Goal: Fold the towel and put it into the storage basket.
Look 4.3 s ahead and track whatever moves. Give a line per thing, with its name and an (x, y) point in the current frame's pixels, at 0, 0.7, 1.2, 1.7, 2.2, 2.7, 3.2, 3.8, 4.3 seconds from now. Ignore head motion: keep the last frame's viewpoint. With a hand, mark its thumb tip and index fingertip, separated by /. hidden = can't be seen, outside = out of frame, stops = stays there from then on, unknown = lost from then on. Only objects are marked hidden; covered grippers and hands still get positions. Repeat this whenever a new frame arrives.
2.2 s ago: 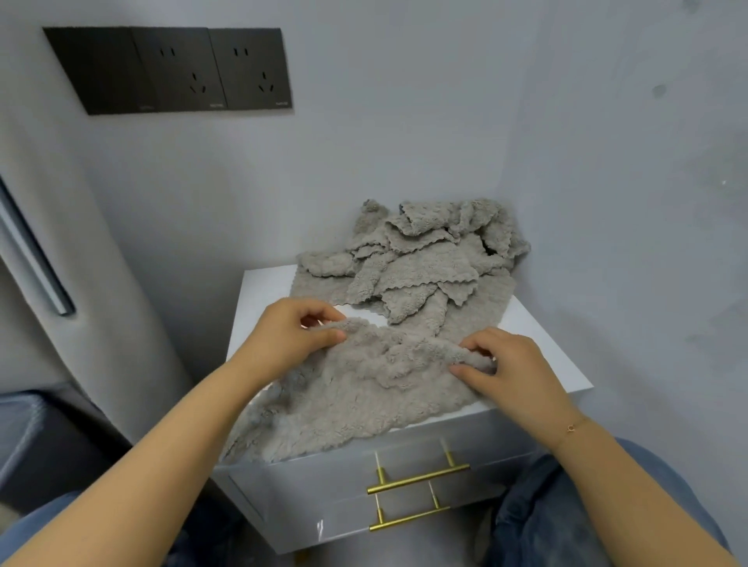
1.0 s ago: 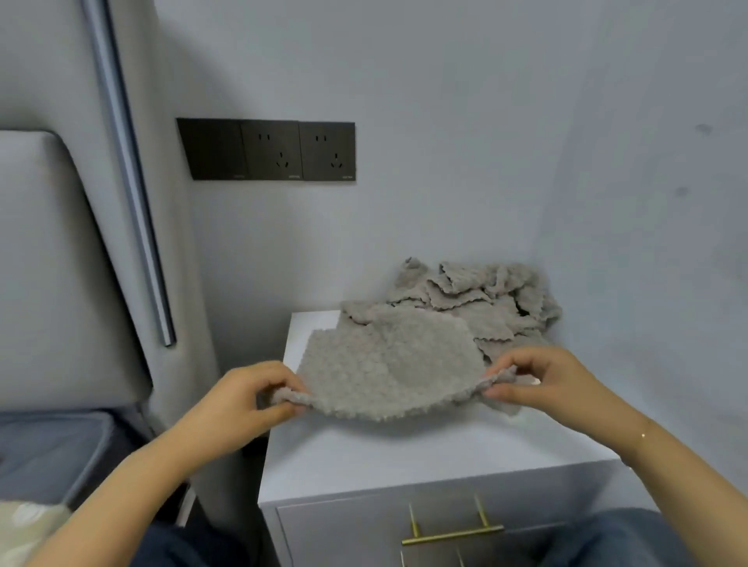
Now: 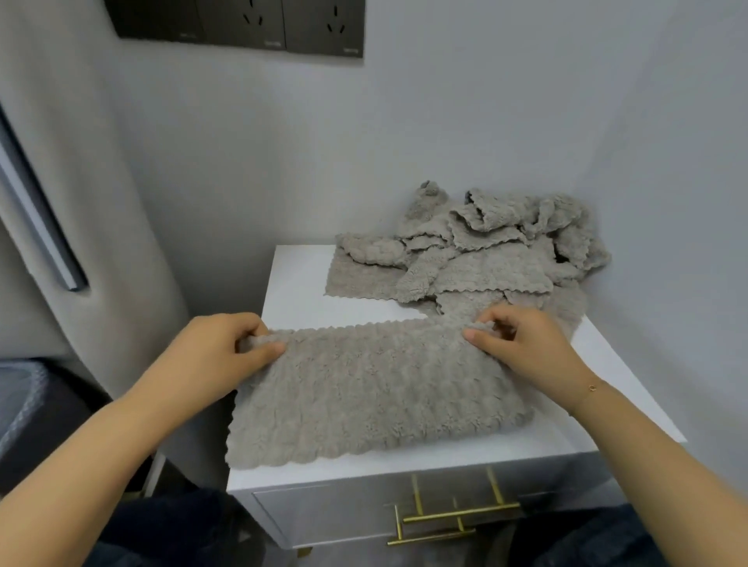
grey textured towel: (376, 389) (370, 383) (369, 382) (384, 365) (376, 338) (330, 360) (302, 344) (314, 348) (329, 371)
left hand: (284, 339)/(261, 356) (284, 335)/(272, 331) (281, 336)/(283, 328) (276, 329)/(283, 333) (318, 417)/(311, 394) (283, 408)/(260, 413) (277, 393)/(285, 358) (287, 446)/(310, 404) (316, 486)/(343, 451)
right hand: (462, 331)/(476, 341) (451, 326)/(466, 317) (464, 321)/(475, 324) (490, 306)/(490, 286) (387, 202)/(389, 194) (284, 262)/(285, 256) (342, 360)/(327, 344) (361, 444)/(348, 404) (411, 446)/(394, 422)

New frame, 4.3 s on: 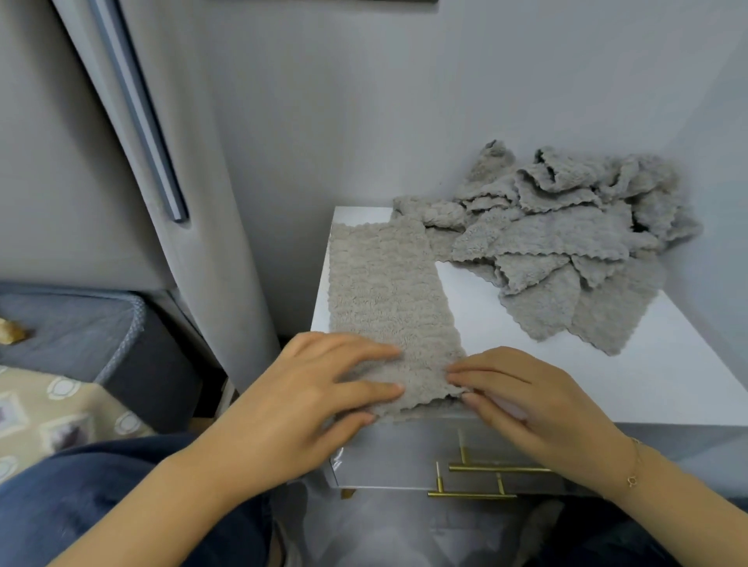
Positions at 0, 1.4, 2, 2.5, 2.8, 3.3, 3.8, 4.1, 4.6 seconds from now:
left hand: (375, 416)/(401, 389) (369, 348)/(347, 360) (357, 353)/(369, 339) (368, 369)/(366, 339) (356, 370)/(369, 346) (378, 363)/(369, 354) (363, 329)/(327, 361) (361, 333)/(356, 309) (383, 369)/(369, 318)
right hand: (466, 393)/(449, 371) (426, 337)/(436, 343) (442, 345)/(426, 337) (432, 359)/(429, 334) (437, 358)/(433, 350) (439, 339)/(473, 358) (428, 314)/(483, 341) (435, 311)/(438, 306) (435, 346)/(428, 310)

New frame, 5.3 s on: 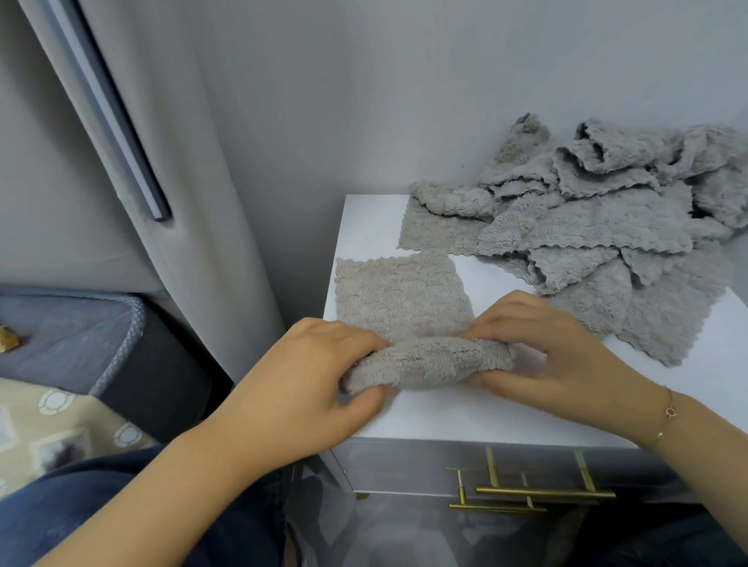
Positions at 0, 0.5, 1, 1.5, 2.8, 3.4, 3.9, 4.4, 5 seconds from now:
grey textured towel: (411, 333) (401, 322) (399, 316) (401, 314) (397, 324) (452, 351) (540, 342) outside hidden
left hand: (393, 387)/(396, 359) (376, 325)/(332, 354) (367, 319)/(333, 309) (381, 367)/(381, 302) (366, 323)/(357, 327) (418, 357)/(417, 319) (458, 293)/(466, 264) outside unknown
right hand: (470, 373)/(451, 344) (452, 320)/(507, 339) (439, 300)/(443, 281) (439, 353)/(436, 308) (428, 283)/(425, 295) (449, 374)/(421, 326) (568, 319)/(528, 331) unknown

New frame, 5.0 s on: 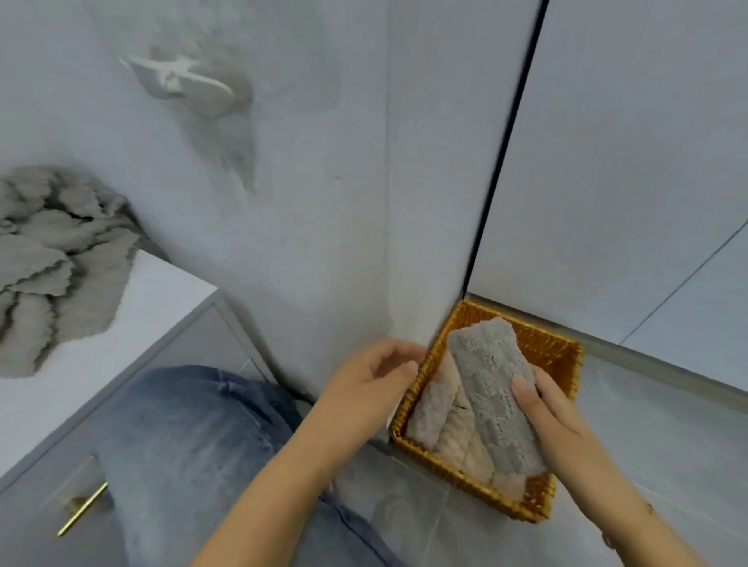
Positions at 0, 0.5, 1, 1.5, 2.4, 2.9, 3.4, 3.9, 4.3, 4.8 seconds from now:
grey textured towel: (498, 395) (492, 420) (459, 429) (460, 435) (460, 435) hidden hidden hidden hidden hidden
grey textured towel: (26, 194) (26, 194) (26, 194) (26, 194) (26, 194) (26, 194) (26, 194) outside outside outside
left hand: (415, 361)/(435, 353) (445, 410)/(452, 400) (432, 442)/(432, 425) (432, 431)/(432, 428) (277, 359)/(293, 342) outside outside outside outside outside
right hand: (516, 374)/(495, 355) (498, 408)/(505, 406) (464, 420)/(470, 422) (474, 430)/(480, 419) (360, 356)/(337, 351) (45, 323)/(14, 320) outside outside outside outside

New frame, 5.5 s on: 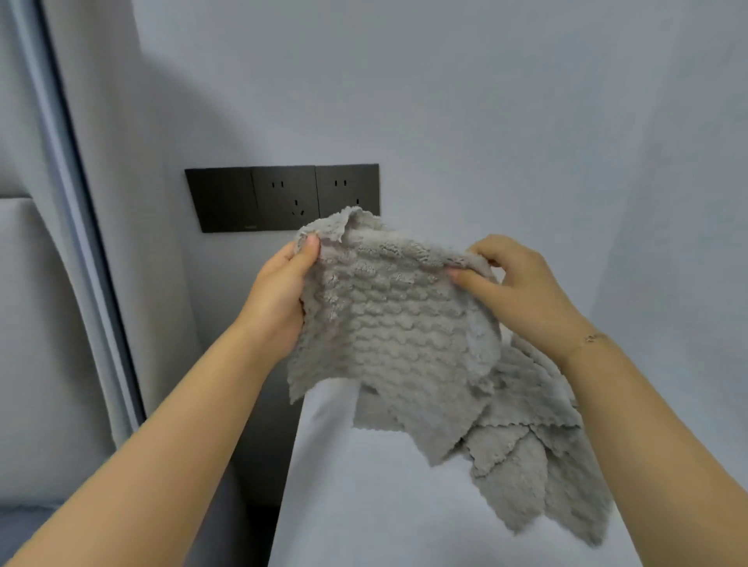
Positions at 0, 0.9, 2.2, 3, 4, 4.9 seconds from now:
grey textured towel: (392, 327) (411, 473) (413, 552) (419, 499) (421, 541) (415, 513)
left hand: (317, 236)/(338, 236) outside/(373, 506) outside/(319, 510) (320, 449)/(321, 447) outside (328, 538)/(328, 522)
right hand: (449, 269)/(471, 282) (526, 528)/(521, 519) (545, 515)/(518, 486) (495, 419)/(489, 415) outside (479, 412)/(496, 402)

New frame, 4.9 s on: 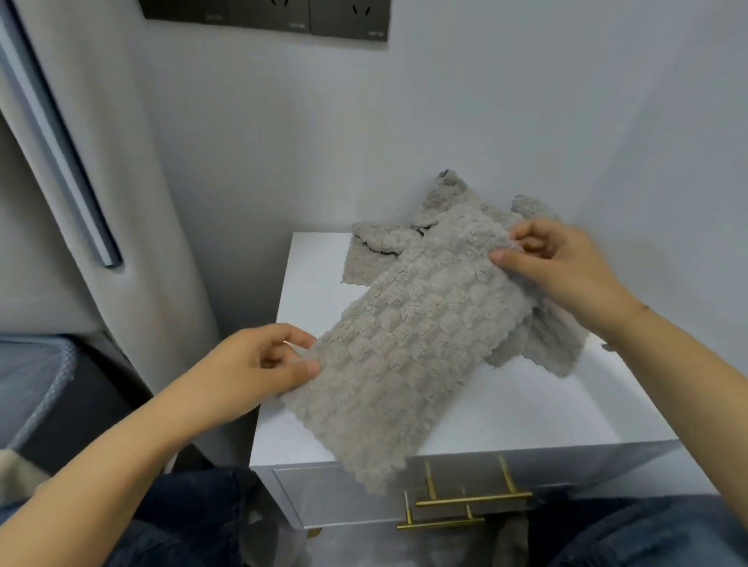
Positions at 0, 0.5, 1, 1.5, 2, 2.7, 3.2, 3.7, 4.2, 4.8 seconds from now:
grey textured towel: (411, 345) (354, 323) (335, 324) (346, 325) (354, 330) (357, 350) (352, 346) (357, 343) (356, 362) (353, 354)
left hand: (325, 364)/(325, 353) (319, 375)/(292, 376) (325, 420)/(341, 388) (328, 413)/(345, 384) (339, 424)/(348, 380) (333, 396)/(326, 384) (325, 393)/(335, 380) (337, 413)/(334, 381) (333, 394)/(317, 393) (321, 369)/(310, 362)
right hand: (484, 257)/(502, 250) (343, 227)/(345, 217) (370, 348)/(362, 340) (412, 382)/(394, 372) (416, 382)/(405, 378) (407, 397)/(420, 401) (406, 377)/(395, 367) (406, 394)/(395, 364) (409, 373)/(460, 381) (391, 361)/(393, 349)

